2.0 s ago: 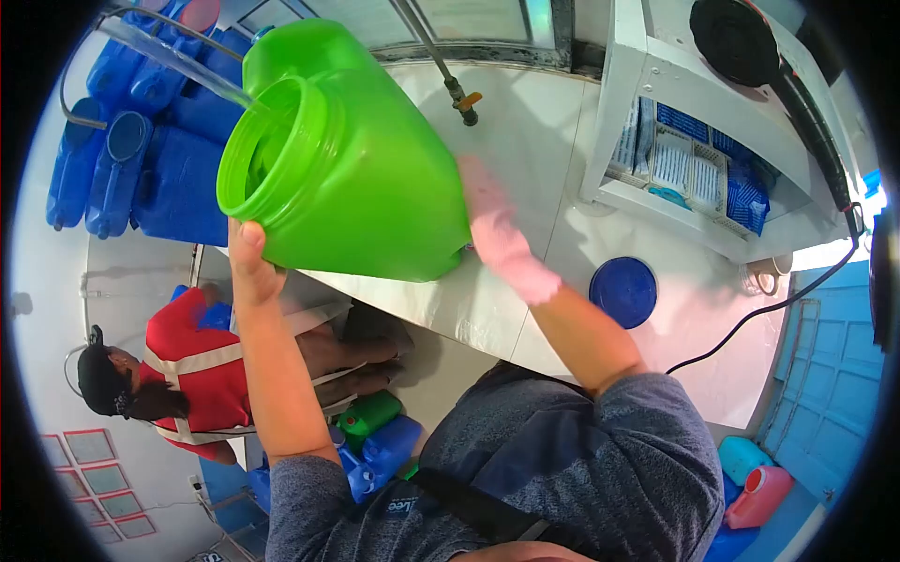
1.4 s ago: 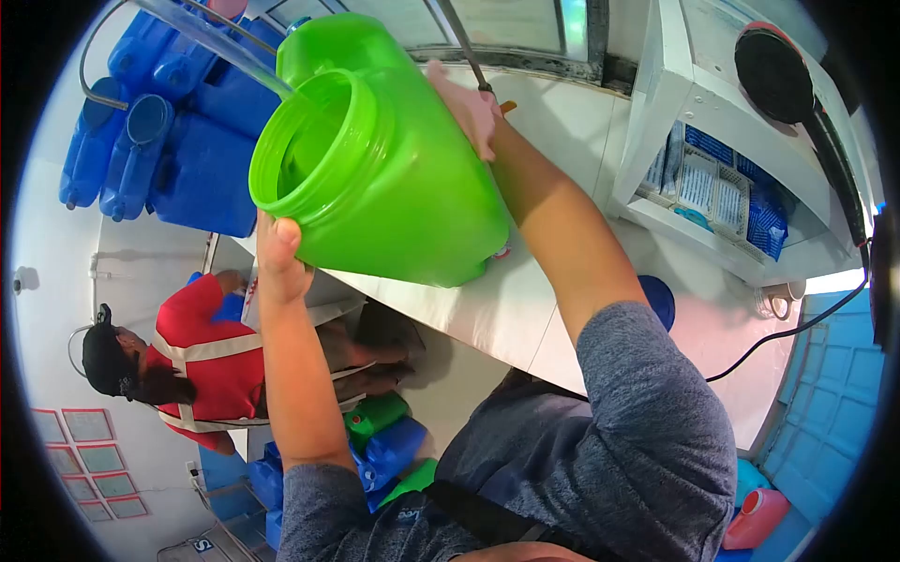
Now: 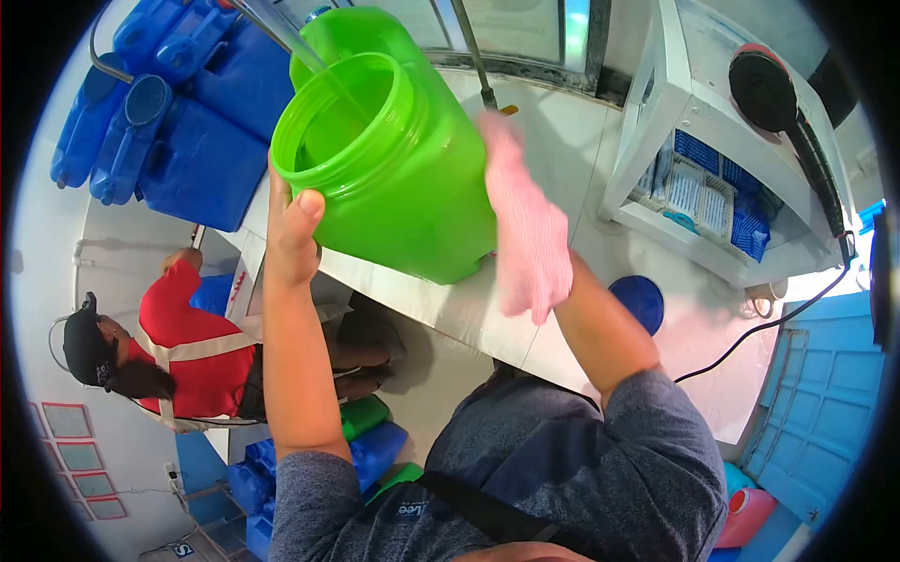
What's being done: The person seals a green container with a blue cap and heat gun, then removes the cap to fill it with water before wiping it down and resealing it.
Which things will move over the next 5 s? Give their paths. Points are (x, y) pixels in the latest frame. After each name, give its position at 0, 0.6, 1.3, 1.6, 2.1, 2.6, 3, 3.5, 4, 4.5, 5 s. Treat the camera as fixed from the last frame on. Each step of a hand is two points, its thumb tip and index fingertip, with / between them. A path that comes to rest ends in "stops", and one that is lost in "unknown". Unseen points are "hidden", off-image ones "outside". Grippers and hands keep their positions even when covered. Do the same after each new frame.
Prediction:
pink cloth: (526, 232) (505, 168) (448, 48) (515, 205) (437, 160) (436, 217) (443, 248) (457, 271) (504, 237) (527, 217) (539, 262)
green wide-mouth water container: (394, 155) (389, 155) (388, 156) (387, 161) (361, 169) (361, 150) (391, 177) (398, 187) (403, 192) (410, 196) (408, 199)
right hand: (462, 160)/(458, 146) (437, 144)/(430, 118) (394, 49)/(403, 43) (436, 177)/(429, 143) (399, 180)/(407, 143) (420, 246)/(407, 218) (436, 288)/(426, 280) (455, 291)/(430, 279) (485, 227)/(482, 211) (512, 181)/(493, 190) (523, 247)/(514, 235)

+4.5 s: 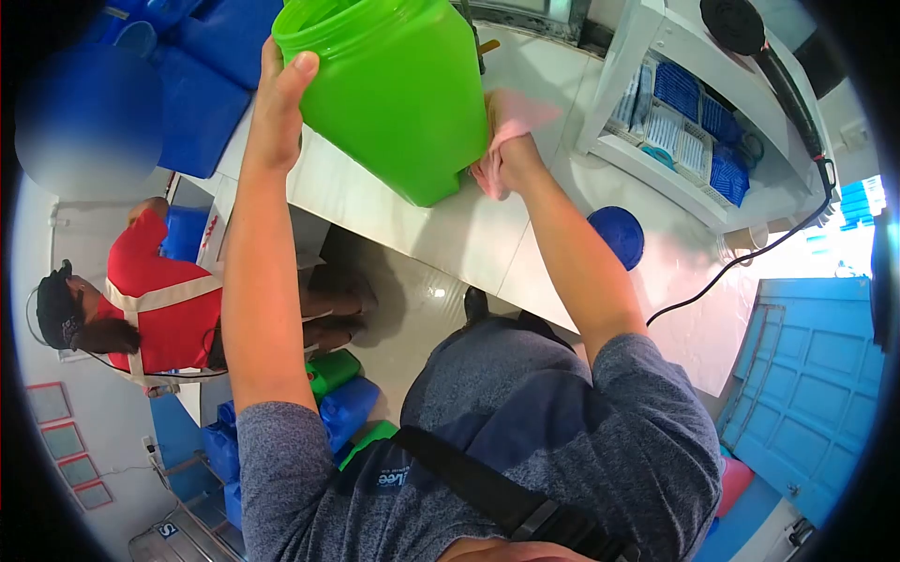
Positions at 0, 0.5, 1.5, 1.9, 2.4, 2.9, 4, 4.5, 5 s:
pink cloth: (506, 136) (518, 171) (500, 169) (419, 213) (285, 88) (378, 186) (387, 186) (334, 100) (285, 19)
green wide-mouth water container: (394, 87) (392, 91) (382, 73) (382, 73) (381, 76) (375, 83) (374, 78) (367, 67) (363, 62)
left hand: (308, 50)/(305, 23) (302, 59)/(304, 26) (475, 179)/(473, 154) (409, 223)/(376, 184) (304, 82)/(278, 46) (360, 174)/(362, 152) (350, 150)/(379, 141) (323, 101)/(350, 91) (272, 17)/(304, 16)
right hand: (493, 100)/(473, 110) (503, 153)/(493, 147) (526, 203)/(515, 177) (478, 222)/(463, 175) (407, 51)/outside (415, 51)/outside (424, 48)/outside stops

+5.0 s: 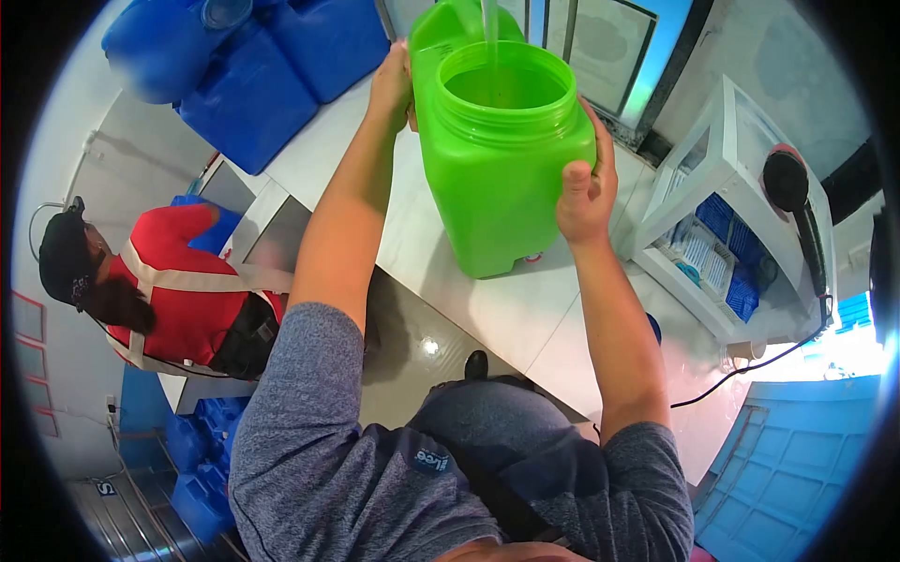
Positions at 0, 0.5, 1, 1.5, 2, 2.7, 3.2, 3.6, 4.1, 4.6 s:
pink cloth: (406, 56) (438, 45) outside (440, 1) (434, 30) (419, 121) (588, 290) (625, 248) (593, 233) (586, 135)
green wide-mouth water container: (499, 148) (498, 136) (500, 126) (498, 114) (507, 124) (510, 144) (508, 148) (508, 148) (521, 156) (516, 146)
left hand: (396, 48)/(425, 60) (426, 54)/(457, 42) outside outside (445, 104)/(454, 100) (431, 136)/(456, 115) (576, 320)/(611, 284) (447, 135)/(429, 68) (471, 142)/(455, 87) (465, 146)/(448, 86)
right hand: (580, 168)/(582, 104) (581, 167)/(581, 101) (584, 162)/(585, 100) (582, 162)/(587, 102) (583, 168)/(588, 105) (584, 167)/(587, 107) (596, 260)/(580, 233) (628, 208)/(621, 172) (566, 162)/(544, 148) (554, 55)/(542, 41)

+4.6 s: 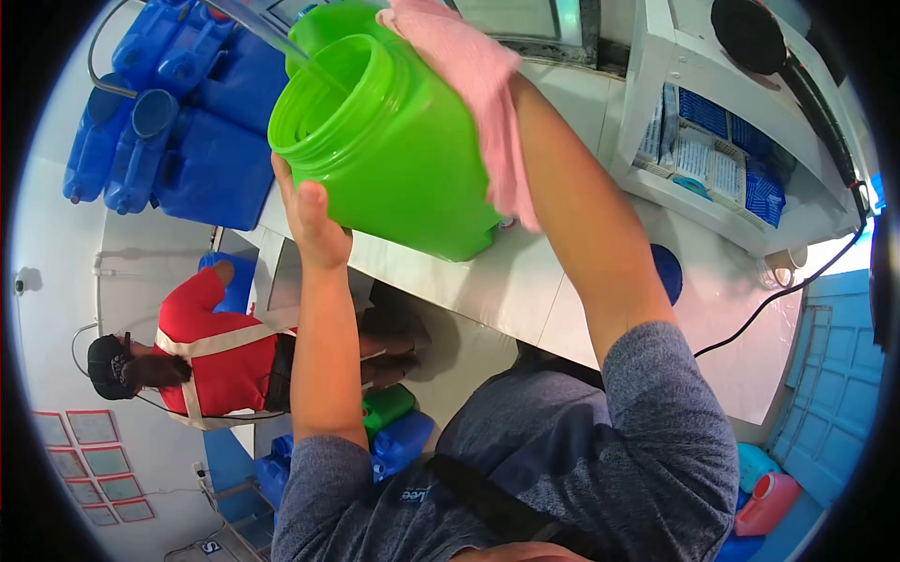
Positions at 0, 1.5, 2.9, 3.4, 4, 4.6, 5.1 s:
pink cloth: (475, 84) (477, 116) (479, 263) (521, 138) (405, 257) (398, 271) (516, 412)
green wide-mouth water container: (387, 140) (400, 167) (383, 167) (382, 163) (360, 150) (357, 159) (403, 203)
left hand: (305, 184)/(298, 121) (321, 178)/(279, 133) (315, 196)/(272, 139) (302, 207)/(275, 140) (334, 193)/(274, 141) (324, 240)/(278, 164) (521, 529)/(514, 530)
right hand: (389, 25)/(377, 18) (407, 69)/(418, 46) (420, 146)/(421, 120) (447, 41)/(450, 56) (360, 226)/(370, 158) (369, 233)/(367, 197) (463, 402)/(478, 397)

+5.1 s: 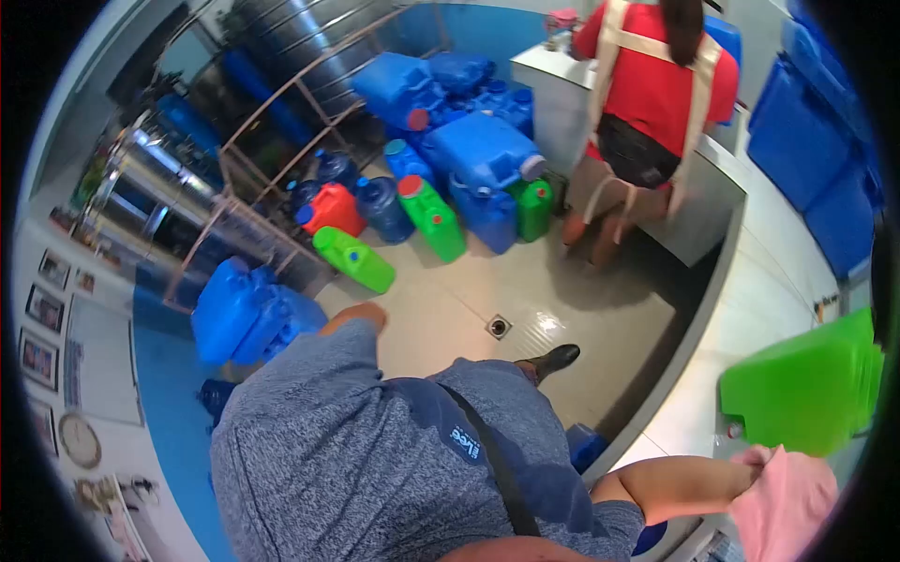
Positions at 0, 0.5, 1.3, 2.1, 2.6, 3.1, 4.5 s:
pink cloth: (783, 503) (539, 282) (374, 300) (352, 285) (374, 275) (364, 302) (368, 271)
left hand: (390, 336)/(388, 326) (369, 360)/(366, 345) (318, 369)/(313, 365) (327, 276)/(329, 266) (328, 285)/(326, 277) (375, 299)/(385, 289) (360, 306)/(369, 305)

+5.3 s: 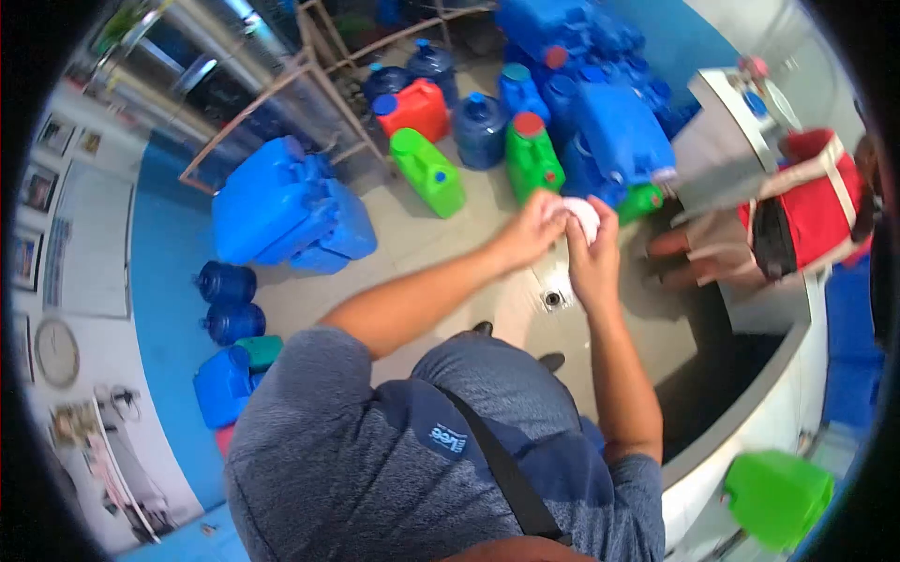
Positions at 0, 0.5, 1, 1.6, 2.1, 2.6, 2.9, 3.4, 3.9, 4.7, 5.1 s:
pink cloth: (577, 214) (470, 280) (487, 249) (488, 271) (609, 422) (630, 506) (647, 536) (670, 548) (718, 541) (741, 543) (713, 534)
left hand: (560, 211)/(566, 210) (479, 290)/(478, 285) (485, 268)/(486, 249) (488, 287)/(496, 243) (443, 283)/(455, 265) (617, 360)/(626, 352) (664, 515)/(648, 510) (662, 545)/(663, 545) (729, 474)/(725, 471) (755, 414)/(751, 413) (765, 478)/(787, 464)
right hand: (566, 223)/(584, 202) (482, 272)/(454, 240) (489, 250)/(493, 248) (502, 285)/(508, 278) (611, 419)/(601, 416) (638, 508)/(638, 498) (644, 533)/(653, 536) (666, 538)/(677, 556) (722, 538)/(720, 544) (746, 537)/(742, 547) (718, 529)/(717, 530)

